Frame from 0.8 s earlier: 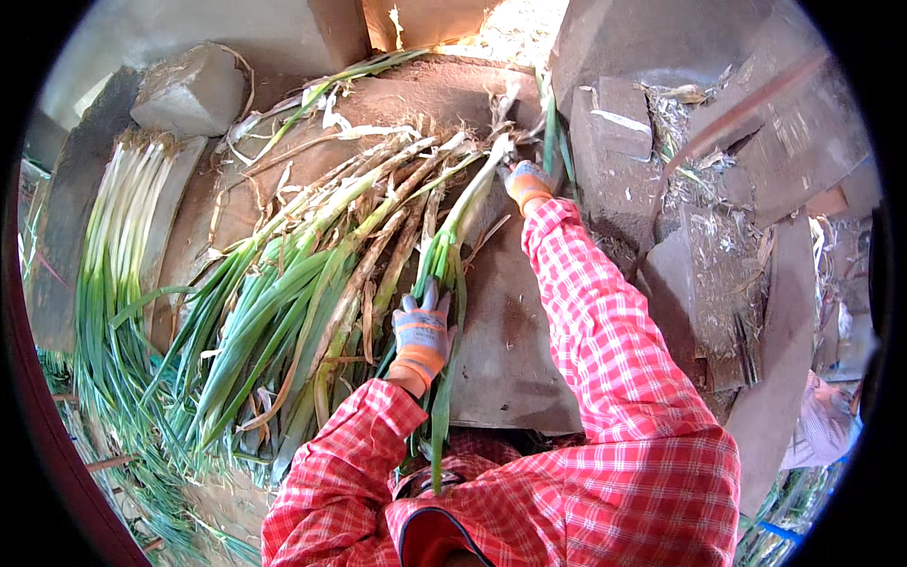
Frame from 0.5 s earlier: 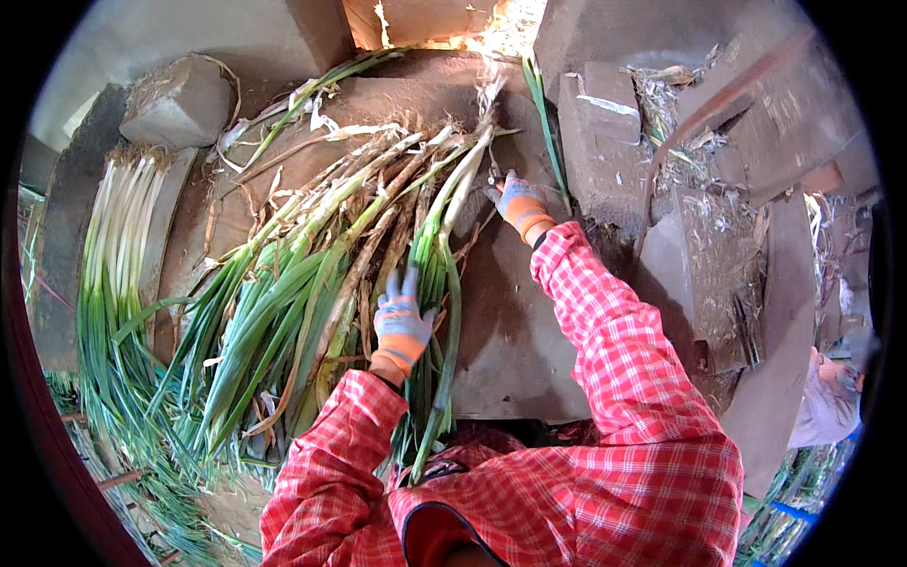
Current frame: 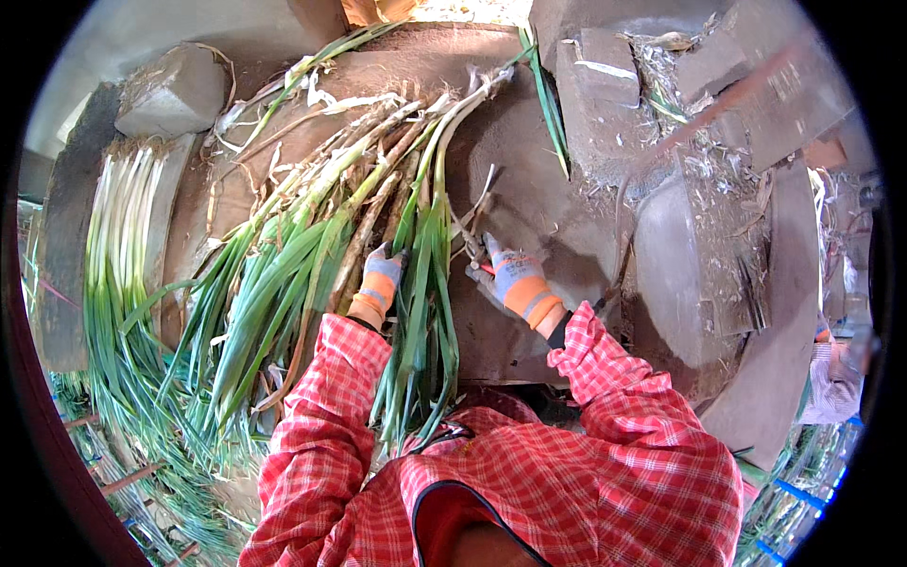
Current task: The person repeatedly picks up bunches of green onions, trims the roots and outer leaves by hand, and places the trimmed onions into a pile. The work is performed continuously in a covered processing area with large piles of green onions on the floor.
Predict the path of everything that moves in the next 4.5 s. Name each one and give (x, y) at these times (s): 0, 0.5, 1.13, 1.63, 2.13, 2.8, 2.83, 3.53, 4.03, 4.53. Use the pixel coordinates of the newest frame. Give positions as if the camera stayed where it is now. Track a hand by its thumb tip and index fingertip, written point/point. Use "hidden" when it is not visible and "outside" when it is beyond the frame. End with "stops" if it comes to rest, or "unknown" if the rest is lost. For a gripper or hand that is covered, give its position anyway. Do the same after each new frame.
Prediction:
bunch of green onions: (427, 220) (431, 224) (432, 217) (430, 228) (445, 233) (401, 175) (378, 186) (224, 288) (75, 308) hidden
red-handled air gun with hose: (476, 255) (475, 262) (492, 135) (521, 190) stops
left hand: (410, 249)/(407, 239) (416, 259)/(395, 232) (411, 267)/(386, 230) (416, 261)/(407, 233) (434, 310)/(427, 268) (375, 215)/(418, 242) (368, 222)/(410, 247) (224, 359)/(236, 363) (83, 345)/(82, 344) (192, 233)/(189, 208)
right hand: (471, 270)/(493, 234) (469, 272)/(489, 238) (474, 149)/(495, 148) (471, 188)/(482, 181) (457, 154)/(448, 154) (531, 1)/outside outside (341, 106)/(333, 121) (522, 117)/(520, 111) (540, 260)/(565, 245)

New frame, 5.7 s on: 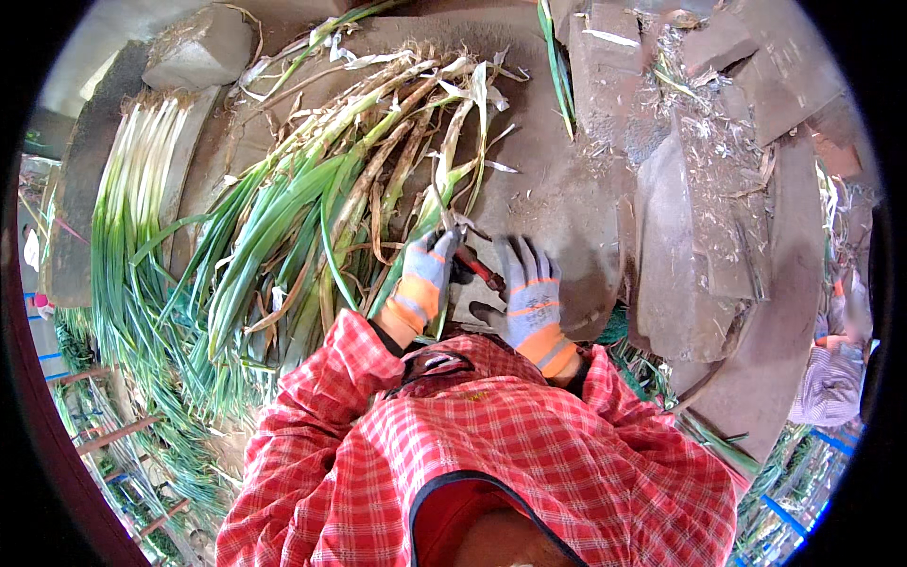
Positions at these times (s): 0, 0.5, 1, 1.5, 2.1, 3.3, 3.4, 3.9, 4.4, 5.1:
bunch of green onions: (438, 196) (432, 209) (432, 218) (438, 215) (437, 224) (437, 220) (439, 223) (407, 215) (363, 272) (84, 187)
red-handled air gun with hose: (478, 266) (517, 286) (487, 292) (466, 260) (464, 167) (491, 144) (497, 158) stops
left hand: (455, 234)/(462, 233) (426, 263)/(407, 225) (356, 168)/(330, 144) (442, 274)/(427, 238) (441, 281)/(418, 244) (412, 270)/(414, 242) (404, 286)/(408, 254) (424, 285)/(404, 261) (338, 360)/(343, 335) (85, 215)/(70, 211)
right hand: (489, 301)/(504, 244) (523, 301)/(536, 254) (488, 308)/(487, 264) (477, 271)/(462, 233) (465, 181)/(465, 152) (486, 160)/(501, 137) (470, 160)/(482, 155) (406, 170)/(408, 174) (487, 14)/(481, 17) (521, 106)/(532, 76)

